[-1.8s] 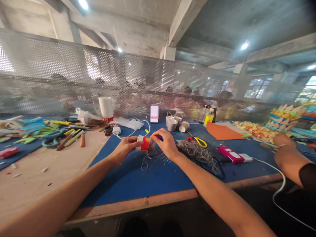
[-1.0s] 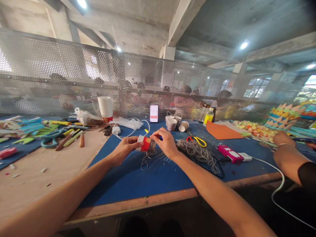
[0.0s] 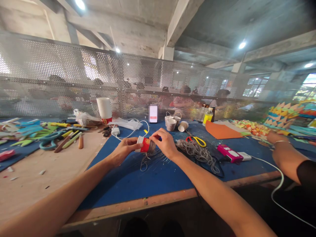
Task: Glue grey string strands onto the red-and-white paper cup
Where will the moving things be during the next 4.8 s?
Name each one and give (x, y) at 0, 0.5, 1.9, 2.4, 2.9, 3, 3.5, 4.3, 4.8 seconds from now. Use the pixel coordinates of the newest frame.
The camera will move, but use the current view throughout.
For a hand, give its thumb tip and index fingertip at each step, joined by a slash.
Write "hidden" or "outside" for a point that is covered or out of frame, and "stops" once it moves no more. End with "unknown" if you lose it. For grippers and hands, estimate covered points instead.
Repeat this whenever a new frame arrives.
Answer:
red-and-white paper cup: (146, 145) (145, 145) (146, 147) (144, 141) (142, 141) (141, 141) (140, 139) (139, 135) (139, 135)
grey string strand: (146, 159) (145, 160) (146, 160) (147, 157) (147, 156) (147, 156) (147, 155) (147, 155) (149, 153)
left hand: (144, 145)/(147, 143) (144, 145)/(147, 144) (145, 146)/(147, 144) (143, 142)/(145, 141) (138, 136)/(142, 137) stops
right hand: (150, 137)/(151, 140) (150, 137)/(152, 140) (150, 139)/(152, 141) (153, 133)/(151, 135) (145, 145)/(147, 133) (145, 146)/(146, 133) (147, 143)/(150, 134) (152, 140)/(150, 141) (164, 135)/(163, 134)

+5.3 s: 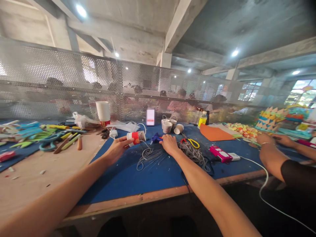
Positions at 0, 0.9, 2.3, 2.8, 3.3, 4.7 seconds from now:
blue hot glue gun: (157, 138) (143, 120) (147, 135) stops
right hand: (161, 141)/(163, 139) (148, 123)/(151, 128) (145, 141)/(150, 140) stops

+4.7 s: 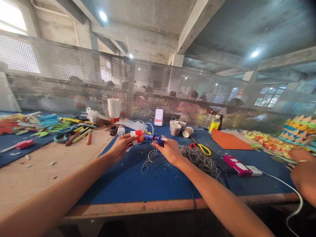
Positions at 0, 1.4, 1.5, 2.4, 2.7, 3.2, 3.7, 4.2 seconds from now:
blue hot glue gun: (157, 139) (157, 139) (157, 139) (157, 139) (157, 138) (158, 137) (166, 131) (163, 139)
right hand: (152, 143)/(157, 142) (152, 144)/(158, 142) (153, 144)/(158, 142) (153, 143)/(159, 142) (153, 142)/(159, 142) (154, 141)/(160, 140) (164, 134)/(168, 132) (166, 143)/(167, 140)

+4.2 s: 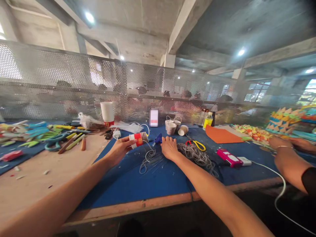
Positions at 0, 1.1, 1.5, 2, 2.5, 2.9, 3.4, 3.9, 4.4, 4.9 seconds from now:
red-and-white paper cup: (138, 140) (143, 145) (145, 148) (145, 148) (145, 149) (145, 148) (146, 149) (146, 150) stops
left hand: (139, 140)/(139, 138) (144, 145)/(146, 142) (146, 148)/(148, 145) (146, 149)/(148, 146) (146, 149)/(149, 145) (146, 150)/(148, 146) (146, 150)/(149, 146) (146, 151)/(149, 147) (146, 151)/(149, 149) (146, 152)/(149, 150)
right hand: (162, 143)/(163, 140) (149, 139)/(150, 142) (150, 139)/(150, 141) (149, 139)/(150, 141) (150, 139)/(150, 142) (150, 140)/(151, 142) (150, 140)/(151, 143) (150, 142)/(152, 144) stops

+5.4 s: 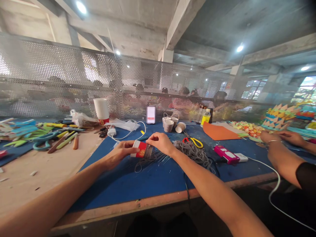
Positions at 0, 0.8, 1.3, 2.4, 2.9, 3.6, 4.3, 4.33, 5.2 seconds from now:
red-and-white paper cup: (142, 150) (140, 142) (139, 140) (138, 138) (135, 136) stops
blue hot glue gun: (155, 138) (155, 138) (155, 138) (155, 138) (155, 138) (156, 138) (162, 121) (161, 121) (154, 130)
grey string strand: (143, 162) (143, 158) (144, 156) stops
left hand: (142, 150)/(145, 149) (139, 143)/(142, 140) (136, 139)/(138, 138) (134, 139)/(134, 138) (132, 136)/(132, 136) stops
right hand: (146, 141)/(148, 143) (151, 131)/(147, 136) (144, 144)/(145, 134) (147, 139)/(149, 139) (148, 139)/(148, 142) (159, 141)/(162, 139) (159, 126)/(162, 125) (158, 126)/(160, 126) (148, 135)/(153, 141)

